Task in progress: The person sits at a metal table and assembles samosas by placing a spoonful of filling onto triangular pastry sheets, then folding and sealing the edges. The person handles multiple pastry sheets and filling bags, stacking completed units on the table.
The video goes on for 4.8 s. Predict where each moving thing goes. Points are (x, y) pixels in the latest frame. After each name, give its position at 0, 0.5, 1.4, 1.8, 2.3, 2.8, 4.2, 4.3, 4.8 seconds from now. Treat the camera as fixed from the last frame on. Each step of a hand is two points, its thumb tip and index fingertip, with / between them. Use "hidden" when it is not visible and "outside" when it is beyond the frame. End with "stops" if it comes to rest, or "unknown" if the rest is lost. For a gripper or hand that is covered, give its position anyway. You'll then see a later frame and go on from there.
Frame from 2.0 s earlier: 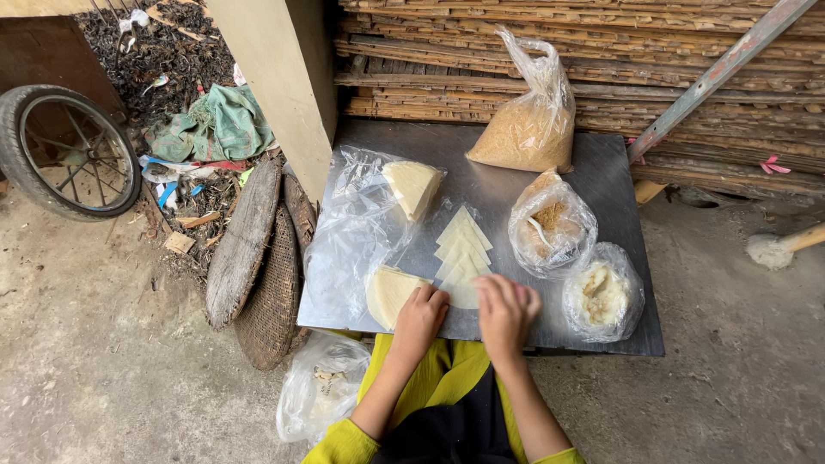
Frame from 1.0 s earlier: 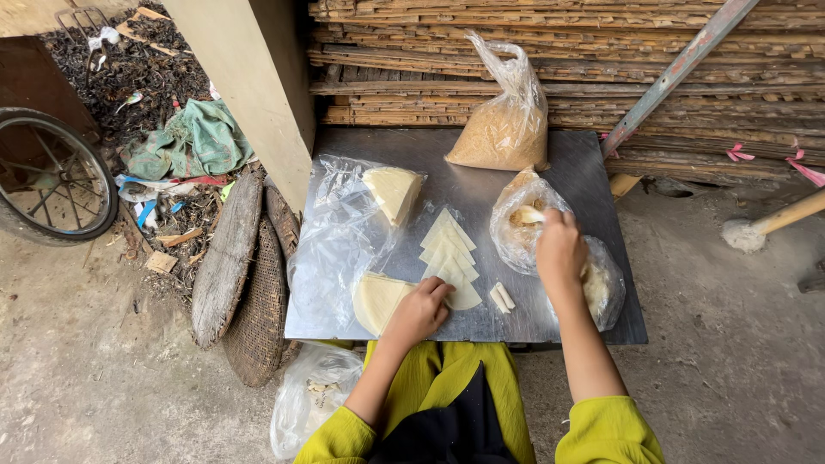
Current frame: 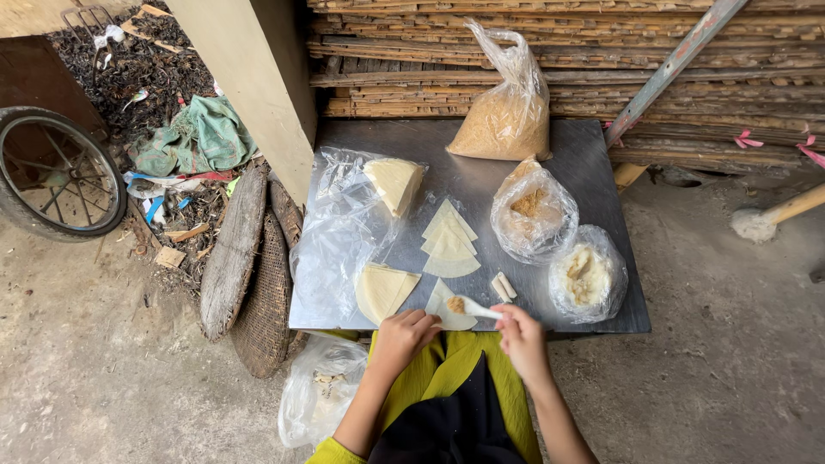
white plastic spoon: (470, 308) (460, 319) (488, 304) (480, 297) (476, 305) stops
left hand: (438, 328)/(433, 324) (432, 330)/(427, 329) (437, 332)/(443, 313) (438, 336)/(446, 319) (438, 336)/(443, 319) (440, 334)/(440, 322) (431, 305)/(431, 303) stops
right hand: (503, 318)/(489, 311) (487, 333)/(479, 322) (512, 327)/(504, 318) (504, 319)/(514, 310) (469, 334)/(481, 325) (447, 337)/(454, 314) (438, 313)/(440, 305) (437, 313)/(441, 306) (436, 305)/(440, 299)

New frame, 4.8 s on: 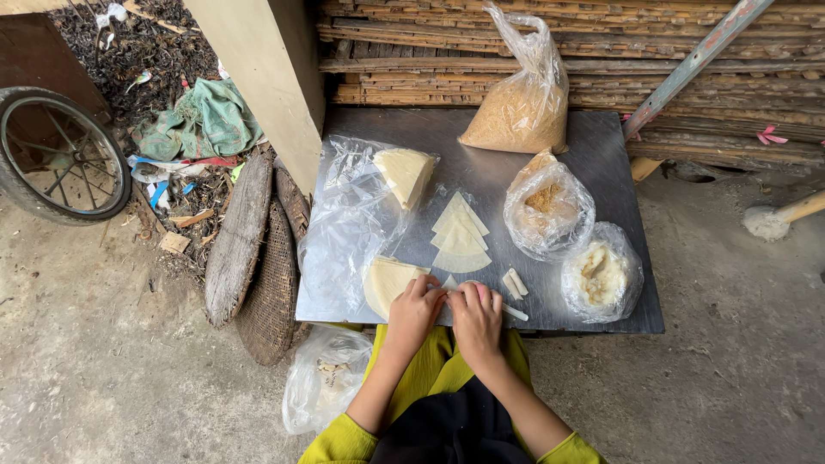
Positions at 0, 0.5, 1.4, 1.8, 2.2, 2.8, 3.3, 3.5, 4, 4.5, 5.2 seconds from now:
white plastic spoon: (512, 311) (512, 311) (512, 311) (512, 311) (512, 311) (512, 311) (499, 295) (568, 247) (550, 195) (543, 246) (472, 308)
triangular pastry sheet: (449, 287) (450, 284) (450, 281) (447, 280) (445, 275) (532, 285) stops
triangular pastry sheet: (460, 258) (460, 258) (460, 258) (460, 258) (460, 258) (465, 256) (475, 249) (466, 275) (458, 301) stops
left hand: (443, 299)/(442, 292) (443, 293)/(443, 285) (444, 291)/(443, 279) (444, 293)/(442, 273) (435, 280)/(436, 268) (449, 265)/(449, 262) (455, 261)/(462, 249) (451, 302)/(456, 289) (442, 326)/(442, 320) (432, 323)/(433, 314) (433, 323)/(432, 316)
right hand: (448, 299)/(451, 293) (452, 297)/(452, 289) (455, 289)/(454, 281) (457, 288)/(455, 278) (456, 287)/(454, 272) (511, 299)/(521, 295) (511, 315)/(516, 311) (572, 275)/(578, 270) (548, 208)/(556, 202) (553, 269)/(555, 264) (480, 319)/(484, 305)

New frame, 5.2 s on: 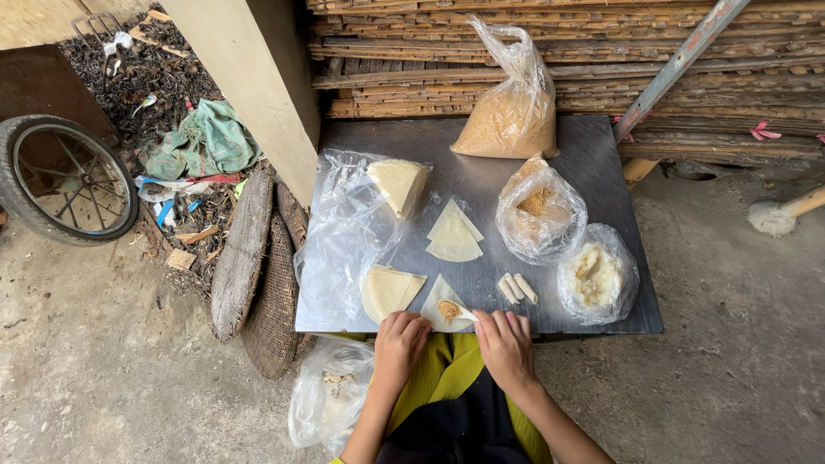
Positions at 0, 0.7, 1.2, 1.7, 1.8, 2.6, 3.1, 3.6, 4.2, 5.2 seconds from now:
white plastic spoon: (459, 312) (486, 297) (490, 294) (495, 299) stops
triangular pastry sheet: (445, 305) (447, 305) (450, 305) (446, 304) (444, 302) (440, 295) (439, 296) (439, 293) stops
left hand: (427, 329)/(426, 322) (441, 327)/(443, 316) (437, 332)/(444, 314) (437, 335)/(441, 319) (439, 334)/(440, 318) (440, 315)/(438, 307) (435, 307)/(436, 302) (434, 306)/(434, 295) (435, 306)/(435, 297) (438, 297)/(439, 283)
right hand: (474, 324)/(477, 309) (500, 313)/(509, 308) (504, 317)/(523, 305) (457, 324)/(463, 306) (454, 324)/(461, 302) (446, 303)/(448, 299) (443, 308)/(444, 299) (442, 306)/(442, 297) (444, 306)/(446, 300) (448, 296)/(449, 285)

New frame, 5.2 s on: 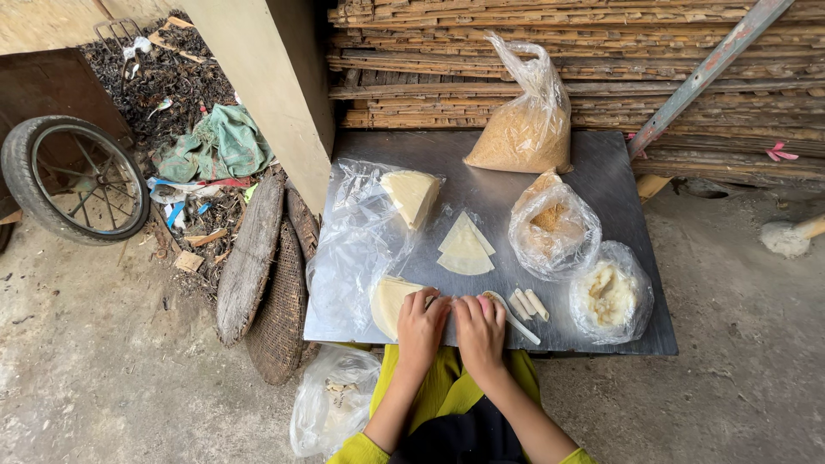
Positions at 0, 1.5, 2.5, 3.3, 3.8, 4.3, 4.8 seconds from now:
white plastic spoon: (512, 318) (502, 313) (473, 327) (472, 326) (509, 312) stops
triangular pastry sheet: (450, 300) (537, 288) stops
triangular pastry sheet: (465, 258) (468, 273) (460, 319) (463, 317) (468, 321) (464, 317) (460, 312)
left hand: (447, 310)/(448, 296) (451, 285)/(452, 282) (442, 345)/(441, 326) (444, 342)/(441, 322) (455, 348)/(462, 328) (456, 351)/(461, 331) (453, 334)/(454, 328)
right hand: (456, 308)/(458, 298) (519, 331)/(525, 322) (490, 342)/(491, 328) (490, 343)/(491, 331) (519, 330)/(534, 318) (478, 341)/(481, 332) (462, 341)/(465, 326)

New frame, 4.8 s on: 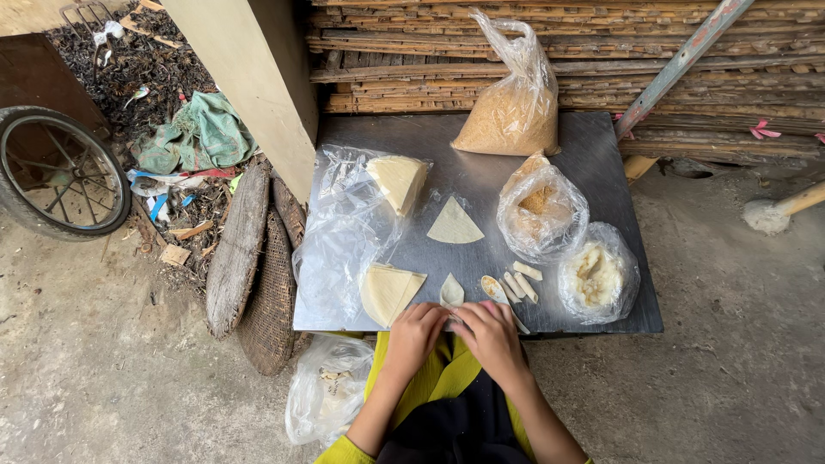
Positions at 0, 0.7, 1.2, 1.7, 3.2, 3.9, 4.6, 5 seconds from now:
white plastic spoon: (498, 294) (498, 294) (498, 294) (498, 294) hidden (484, 291) (532, 202) (554, 205)
triangular pastry sheet: (451, 296) (452, 294) (452, 293) (452, 288) (452, 262) (530, 270) stops
triangular pastry sheet: (454, 223) (454, 223) (454, 223) (454, 223) (454, 223) (462, 217) (481, 261) (467, 286)
left hand: (444, 319)/(445, 312) (447, 312)/(448, 307) (448, 304)/(447, 299) (447, 302)/(447, 292) (426, 284)/(428, 270) (447, 227)/(446, 222) (476, 275)/(475, 255) (445, 304)/(449, 298)
right hand: (453, 325)/(456, 310) (458, 311)/(458, 306) (454, 311)/(455, 302) (458, 305)/(454, 293) (458, 272)/(458, 256) (488, 312)/(497, 316) (549, 198)/(545, 196) (580, 208)/(569, 206)

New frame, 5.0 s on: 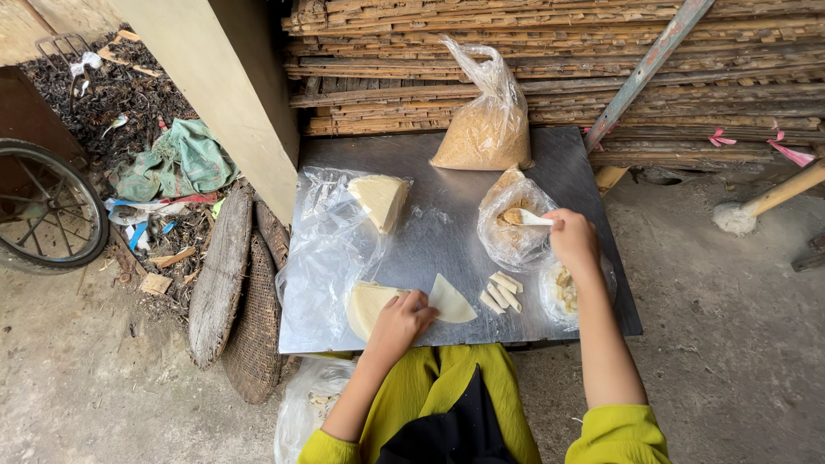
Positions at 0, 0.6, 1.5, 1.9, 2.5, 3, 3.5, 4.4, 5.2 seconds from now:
white plastic spoon: (530, 219) (450, 317) (462, 316) (468, 311) (476, 318) stops
triangular pastry sheet: (450, 302) (436, 314) (440, 317) (441, 319) (438, 317) (432, 312) stops
left hand: (430, 320)/(434, 314) (418, 336)/(419, 330) (424, 345)/(432, 329) (425, 342)/(435, 320) (424, 347)/(433, 331) (425, 341)/(424, 332) (423, 330)/(421, 324) (425, 326)/(425, 323) (426, 323)/(426, 315)
right hand: (555, 221)/(545, 218) (478, 322)/(467, 311) (487, 329)/(482, 318) (488, 322)/(494, 317) (454, 337)/(460, 329) (430, 346)/(437, 326) (431, 326)/(434, 322) (433, 332)/(434, 321) (435, 324)/(434, 314)

